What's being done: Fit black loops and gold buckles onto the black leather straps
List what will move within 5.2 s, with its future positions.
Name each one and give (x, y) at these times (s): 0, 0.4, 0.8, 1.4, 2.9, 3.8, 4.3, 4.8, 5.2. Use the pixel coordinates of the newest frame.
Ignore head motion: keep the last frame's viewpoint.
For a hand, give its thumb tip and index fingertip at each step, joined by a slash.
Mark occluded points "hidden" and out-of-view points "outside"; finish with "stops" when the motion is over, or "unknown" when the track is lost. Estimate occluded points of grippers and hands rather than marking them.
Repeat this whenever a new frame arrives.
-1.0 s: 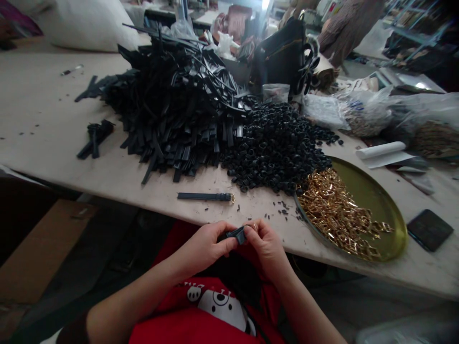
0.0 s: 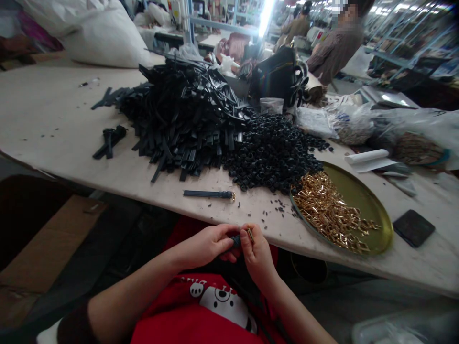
black leather strap: (236, 242) (231, 226) (225, 203) (206, 187) stops
black leather strap: hidden hidden hidden hidden (215, 217) (239, 225) (242, 222) (256, 211) (251, 214)
gold buckle: (250, 233) (245, 221) (239, 202) hidden hidden (233, 191) stops
small black loop: (236, 242) (232, 227) (225, 203) hidden hidden hidden hidden hidden hidden
small black loop: hidden hidden hidden hidden (244, 190) (249, 220) (249, 217) hidden hidden
left hand: (238, 245)/(248, 234) (233, 229)/(244, 218) (226, 204)/(230, 195) (211, 146)/(210, 142) (226, 209)/(231, 206) (230, 232)/(228, 241) (239, 228)/(233, 238) (253, 214)/(249, 215) (251, 215)/(247, 223)
right hand: (242, 233)/(240, 235) (236, 222)/(233, 223) (229, 196)/(223, 201) (221, 189)/(220, 186) (243, 191)/(243, 189) (249, 220)/(244, 216) (251, 217)/(249, 214) (267, 209)/(262, 208) (310, 198)/(310, 202)

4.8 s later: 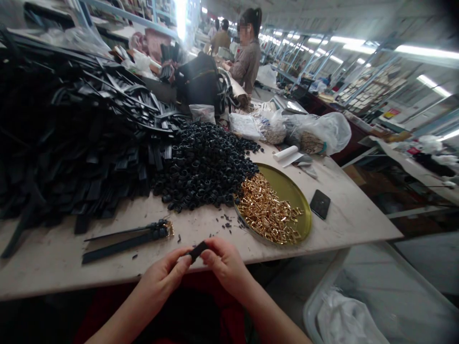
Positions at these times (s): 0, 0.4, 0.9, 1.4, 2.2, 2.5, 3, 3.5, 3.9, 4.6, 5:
black leather strap: (196, 251) (186, 264) (148, 301) (141, 326) (165, 276) (164, 286) (158, 308) (155, 252) (155, 245) (152, 317) (156, 324)
gold buckle: hidden hidden (166, 307) (173, 284) (170, 281) (167, 280) (157, 294) hidden hidden hidden (156, 301)
small black loop: hidden hidden hidden hidden hidden hidden hidden hidden (179, 236) (176, 278) (173, 288)
left hand: (190, 260)/(191, 256) (188, 265)/(186, 274) (181, 274)/(180, 278) (163, 299)/(164, 316) (175, 276)/(173, 286) (174, 281)/(172, 293) (172, 295)/(177, 274) (166, 254)/(170, 261) (168, 246)/(173, 253) (170, 287)/(177, 290) (167, 297)/(169, 280)
right hand: (207, 247)/(204, 244) (251, 210)/(252, 214) (174, 293)/(179, 287) (179, 279)/(181, 267) (183, 264)/(183, 271) (180, 276)/(183, 274) (188, 255)/(183, 269) (192, 213)/(192, 212) (181, 229)/(181, 233) (179, 275)/(178, 271) (188, 275)/(178, 283)

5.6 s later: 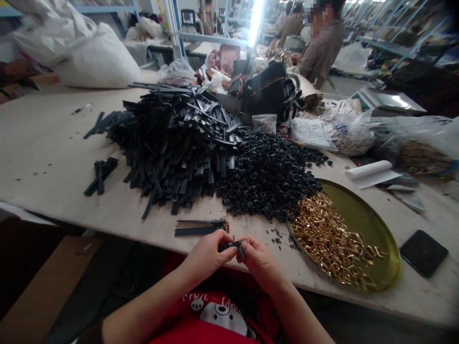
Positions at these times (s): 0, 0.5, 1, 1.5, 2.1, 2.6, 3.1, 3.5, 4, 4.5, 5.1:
black leather strap: (235, 247) (234, 254) (226, 286) (214, 304) (201, 231) stops
black leather strap: hidden hidden hidden hidden hidden (148, 245) (209, 314) (214, 293) (230, 224) (236, 251) (252, 263)
gold buckle: (236, 240) (246, 250) (242, 275) (234, 251) (228, 231) stops
small black loop: hidden hidden hidden hidden hidden hidden hidden hidden (247, 215) (240, 248) hidden
left hand: (237, 247)/(234, 247) (237, 259)/(236, 252) (225, 290)/(226, 294) (217, 311)/(211, 322) (191, 188)/(191, 182) (161, 241)/(151, 236) (222, 278)/(227, 267) (226, 266)/(231, 257) (230, 235)/(234, 237) (233, 255)/(232, 267) (245, 264)/(244, 251)
right hand: (241, 241)/(240, 248) (238, 252)/(236, 252) (233, 278)/(228, 271) (220, 298)/(213, 288) (222, 237)/(225, 227) (247, 228)/(248, 217) (256, 206)/(253, 201) (255, 203)/(254, 203) (248, 215)/(251, 214) (241, 250)/(244, 244) (243, 270)/(244, 263)

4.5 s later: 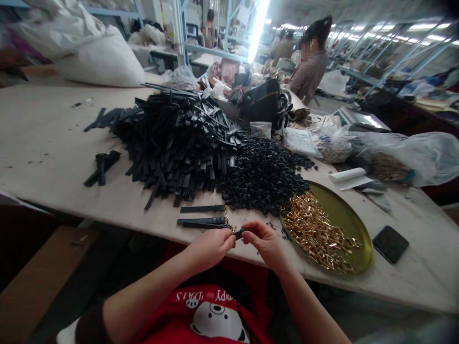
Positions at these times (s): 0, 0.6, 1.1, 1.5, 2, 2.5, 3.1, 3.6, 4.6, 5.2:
black leather strap: (237, 234) (252, 244) (247, 234) (252, 235) (247, 241) (240, 244) (246, 235) (245, 245) (231, 223) (242, 236)
left hand: (236, 237)/(234, 249) (246, 244)/(244, 236) (246, 237)/(244, 245) (254, 240)/(249, 248) (249, 247)/(244, 255) (242, 248)/(238, 257) (248, 238)/(247, 244) (245, 251)/(245, 257) (230, 229)/(232, 235) (237, 243)/(235, 249)
right hand: (243, 233)/(244, 229) (245, 248)/(245, 244) (300, 241)/(319, 230) (290, 210)/(297, 203) (306, 215)/(301, 213) (295, 210)/(296, 210) (301, 207)/(296, 204) (293, 209)/(290, 211) (238, 231)/(239, 226) (239, 238)/(240, 239)

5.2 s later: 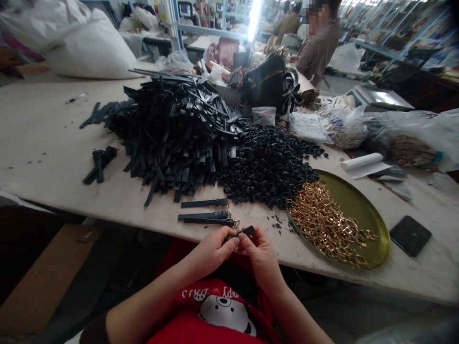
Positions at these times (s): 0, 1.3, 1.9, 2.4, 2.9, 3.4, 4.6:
black leather strap: (245, 232) (245, 242) (238, 223) (235, 223) (232, 231) (233, 230) (235, 240)
gold buckle: (237, 232) (234, 245) hidden hidden hidden hidden hidden
small black loop: hidden hidden hidden (245, 215) (236, 230) (237, 228) (238, 238)
left hand: (240, 239)/(238, 245) (241, 249)/(232, 260) (235, 226)/(237, 229) (231, 225)/(231, 233) (230, 236)/(228, 245) (233, 234)/(232, 244) (233, 244)/(233, 256)
right hand: (242, 235)/(243, 235) (237, 244)/(240, 247) (253, 201)/(252, 199) (243, 218)/(247, 217) (241, 233)/(238, 225) (238, 232)/(236, 225) (238, 242)/(235, 235)

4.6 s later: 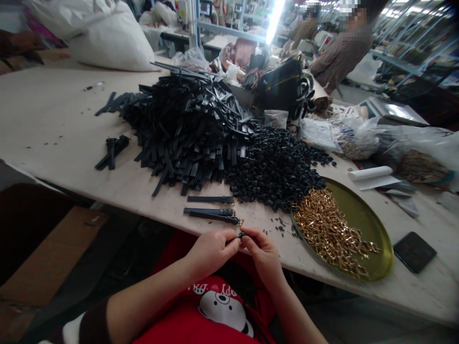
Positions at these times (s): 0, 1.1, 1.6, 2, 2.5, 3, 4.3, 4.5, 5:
black leather strap: (240, 236) (232, 250) (236, 243) (235, 255) (231, 254) (220, 233) hidden hidden hidden
black leather strap: hidden hidden hidden hidden hidden hidden (221, 238) (217, 239) (229, 220)
gold buckle: hidden (237, 245) (252, 240) hidden hidden hidden hidden hidden hidden
left hand: (238, 240)/(237, 251) (235, 251)/(229, 245) (238, 253)/(238, 248) (239, 261)/(238, 254) (231, 261)/(226, 270) (222, 234)/(220, 246) (230, 215)/(233, 213) (230, 221)/(234, 217) (228, 207)/(232, 199)
right hand: (243, 238)/(240, 231) (238, 254)/(234, 251) (242, 239)/(245, 236) (238, 256)/(236, 257) (237, 254)/(231, 249) (226, 229)/(221, 225) (221, 244)/(216, 250) (255, 217)/(253, 222) (233, 235)/(227, 250)

